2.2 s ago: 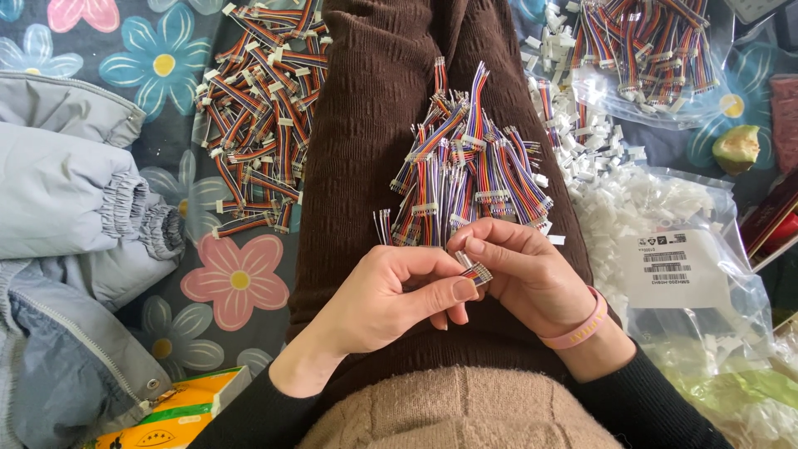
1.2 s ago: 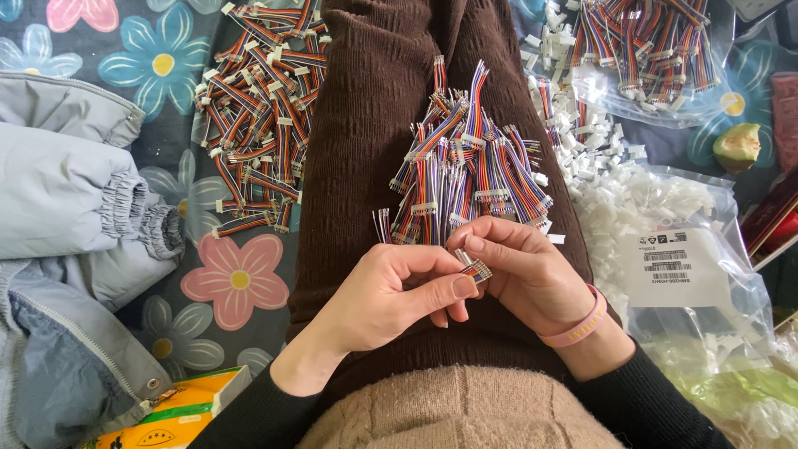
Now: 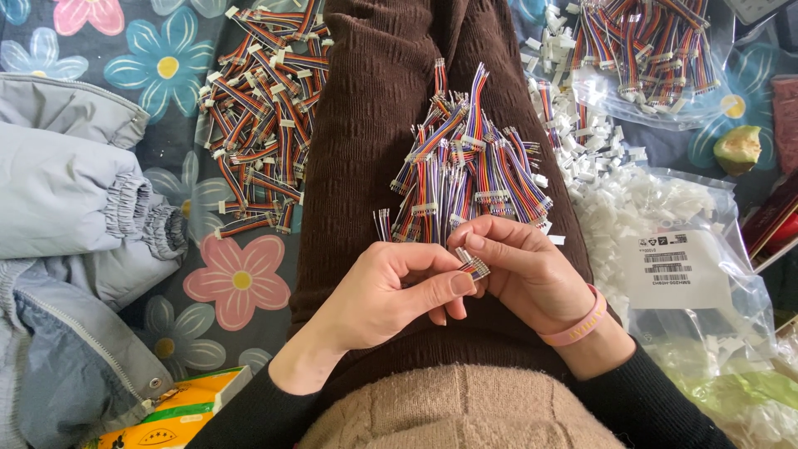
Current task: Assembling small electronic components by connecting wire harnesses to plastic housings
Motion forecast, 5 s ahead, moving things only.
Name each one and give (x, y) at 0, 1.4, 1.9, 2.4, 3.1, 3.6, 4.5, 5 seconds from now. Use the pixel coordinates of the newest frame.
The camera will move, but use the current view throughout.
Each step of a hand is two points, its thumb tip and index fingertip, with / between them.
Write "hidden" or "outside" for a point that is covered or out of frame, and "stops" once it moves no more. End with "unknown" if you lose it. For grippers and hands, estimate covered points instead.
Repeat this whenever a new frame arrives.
multicolored ribbon wire harness: (469, 267) (466, 264) (465, 264) (464, 262) (461, 259) (453, 259) (445, 271) (444, 268)
left hand: (472, 281)/(472, 295) (472, 281)/(472, 292) (471, 277)/(471, 291) (471, 276)/(471, 289) (466, 270)/(466, 284) (460, 267)/(460, 281) (446, 281)/(442, 297) (443, 280)/(439, 291)
right hand: (470, 236)/(454, 239) (469, 235)/(452, 237) (470, 234)/(454, 236) (469, 233)/(453, 236) (474, 235)/(460, 236) (468, 252)/(454, 244) (470, 265)/(456, 258) (466, 265)/(452, 256)

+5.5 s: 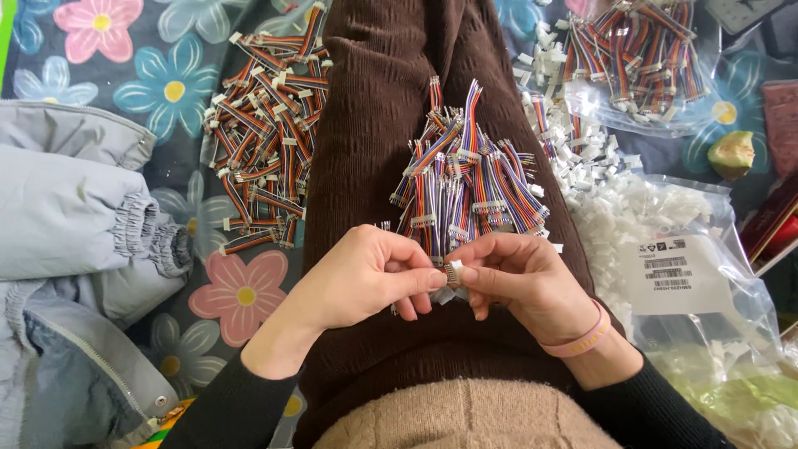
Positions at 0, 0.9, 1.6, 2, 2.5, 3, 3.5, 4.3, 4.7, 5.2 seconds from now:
multicolored ribbon wire harness: (444, 273) (449, 281) (443, 269) (441, 268) (453, 257) (451, 258) hidden hidden hidden hidden
small white connector housing: (455, 269) (461, 272) (452, 265) (452, 266) (465, 250) (461, 253) hidden hidden hidden hidden
multicolored ribbon wire harness: hidden hidden hidden hidden hidden hidden hidden (430, 241) (450, 229) (454, 273)
handful of white connector housings: hidden hidden hidden hidden hidden hidden hidden (653, 166) (507, 295) (510, 314)
left hand: (440, 283)/(438, 294) (440, 296)/(444, 320) (440, 274)/(431, 307) (436, 266)/(422, 296) (449, 262)/(439, 268) (446, 264)/(437, 265) (329, 194)/(317, 172) (438, 262)/(409, 267) (464, 303)/(455, 287) (461, 258)/(475, 256)
right hand: (464, 275)/(457, 263) (463, 280)/(459, 268) (453, 271)/(451, 262) (452, 271)/(449, 262) (468, 260)/(464, 249) (465, 261)/(463, 251) (628, 158)/(620, 151) (670, 144)/(649, 141) (469, 284)/(462, 305) (463, 316)/(449, 334)

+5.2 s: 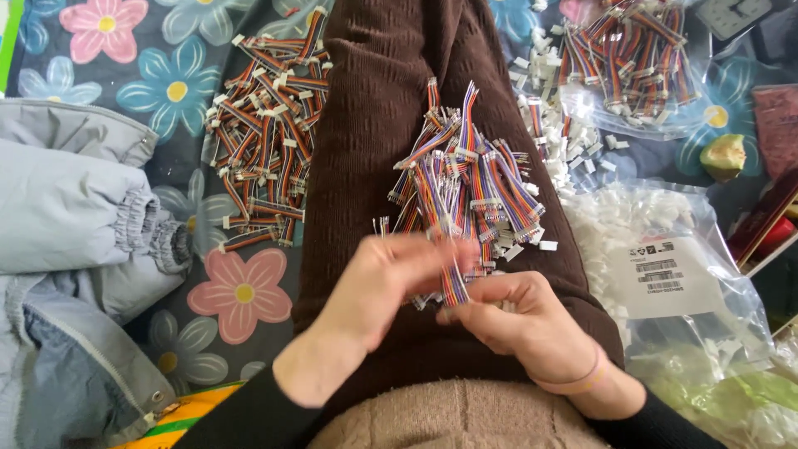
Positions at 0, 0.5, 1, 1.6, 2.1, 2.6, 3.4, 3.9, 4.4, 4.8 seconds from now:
multicolored ribbon wire harness: (449, 264) (468, 235) (451, 261) (443, 313) (446, 262) (455, 270) (446, 279) (447, 277) (445, 275) (441, 271)
handful of white connector housings: (504, 306) (527, 290) (511, 308) (527, 256) (507, 265) (517, 294) (513, 275) (511, 267) (506, 265) (499, 271)
small white connector housing: hidden hidden hidden hidden hidden (470, 257) (466, 270) (463, 273) (459, 272) (452, 270)
left hand: (456, 249)/(470, 247) (488, 281)/(505, 256) (446, 224)/(474, 217) (480, 285)/(496, 293) (458, 263)/(465, 278) (459, 290)/(467, 301) (451, 288)/(444, 309) (449, 286)/(435, 303) (448, 285)/(433, 302) (444, 280)/(429, 299)
right hand: (457, 307)/(444, 326) (482, 288)/(500, 315) (461, 303)/(451, 321) (474, 256)/(466, 264) (495, 229)/(453, 228) (481, 247)/(457, 252) (476, 279)/(465, 268) (468, 276)/(465, 269) (464, 275)/(463, 270) (454, 274)/(452, 269)

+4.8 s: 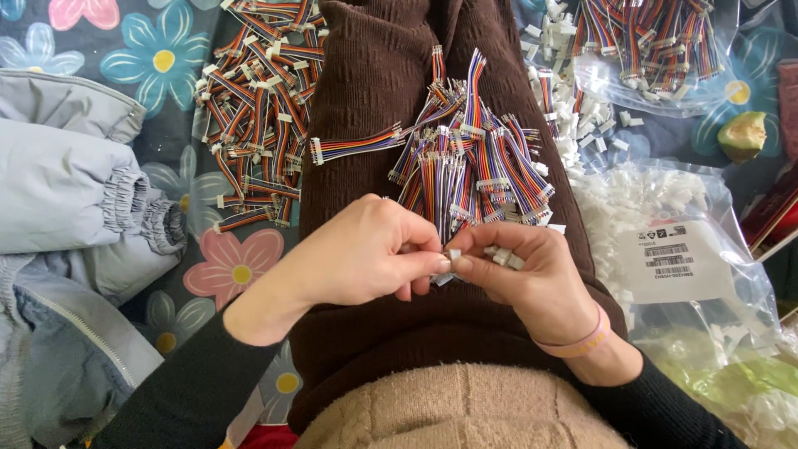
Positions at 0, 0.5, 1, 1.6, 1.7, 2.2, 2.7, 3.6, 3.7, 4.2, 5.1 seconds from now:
multicolored ribbon wire harness: (443, 257) (443, 249) (450, 250) (442, 241) (434, 237) hidden hidden hidden hidden hidden hidden
handful of white connector housings: (504, 257) (502, 254) (512, 249) (497, 246) (492, 245) hidden hidden (502, 235) (500, 238) (497, 238) (503, 263)
small white connector housing: (454, 256) (453, 246) (461, 243) (452, 238) (446, 236) hidden hidden hidden hidden hidden hidden
multicolored ribbon wire harness: (358, 146) (358, 146) (358, 146) (358, 146) (358, 146) (345, 146) (421, 120) stops
multicolored ribbon wire harness: hidden hidden hidden hidden hidden (431, 204) (434, 192) (441, 218) (442, 223) (450, 241) (453, 243)
left hand: (446, 267)/(430, 287) (449, 261)/(426, 288) (444, 247)/(410, 279) (440, 246)/(421, 280) (429, 241)/(415, 271) (378, 164)/(360, 170) (456, 213)/(470, 208) (445, 224)/(456, 235) (447, 238)/(454, 255) (447, 259)/(462, 265) (445, 258)/(457, 264)
right hand: (456, 260)/(454, 255) (454, 251)/(454, 244) (461, 253)/(460, 244) (451, 244)/(450, 239) (449, 241)/(446, 236) (451, 230)/(425, 226) (441, 253)/(452, 285) (508, 196)/(452, 184) (484, 208)/(464, 197) (464, 242)/(460, 233) (483, 230)/(444, 218)

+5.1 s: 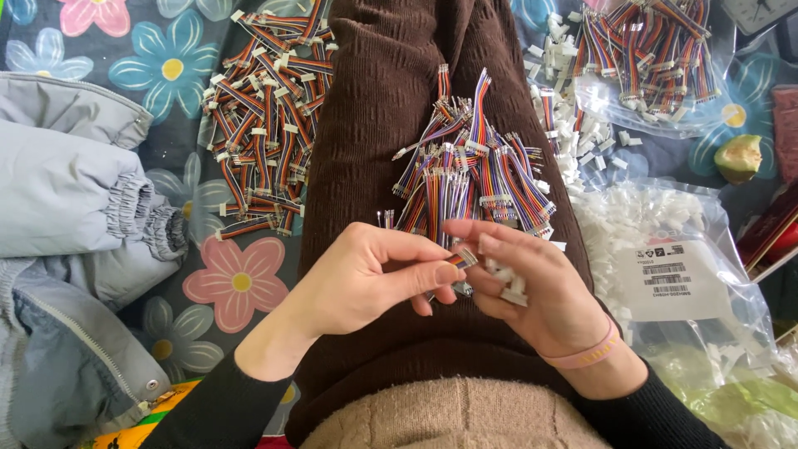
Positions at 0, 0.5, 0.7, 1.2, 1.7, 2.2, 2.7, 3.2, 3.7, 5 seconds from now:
handful of white connector housings: (506, 281) (510, 277) (507, 272) (502, 306) (517, 299) (507, 279) (512, 271) (510, 268) (515, 268) (498, 271)
multicolored ribbon wire harness: (458, 261) (455, 268) (457, 277) (465, 294) (457, 288) (452, 284) (449, 282) (451, 281) (457, 281) (444, 271)
small white connector housing: hidden hidden hidden (454, 277) (471, 275) (467, 275) (464, 277) (465, 278) (470, 279) (454, 262)
left hand: (450, 275)/(462, 281) (448, 282)/(458, 290) (450, 289)/(460, 299) (456, 307)/(470, 311) (451, 301)/(448, 316) (447, 295)/(436, 313) (442, 291)/(440, 305) (448, 290)/(434, 309) (451, 286)/(435, 303) (441, 274)/(422, 298)
right hand: (487, 247)/(448, 234) (484, 264)/(462, 242) (474, 271)/(463, 243) (469, 290)/(448, 278) (482, 278)/(472, 271) (479, 282)/(471, 274) (472, 284)/(466, 279) (473, 281)/(467, 276) (474, 280)/(467, 275) (455, 269)/(454, 267)

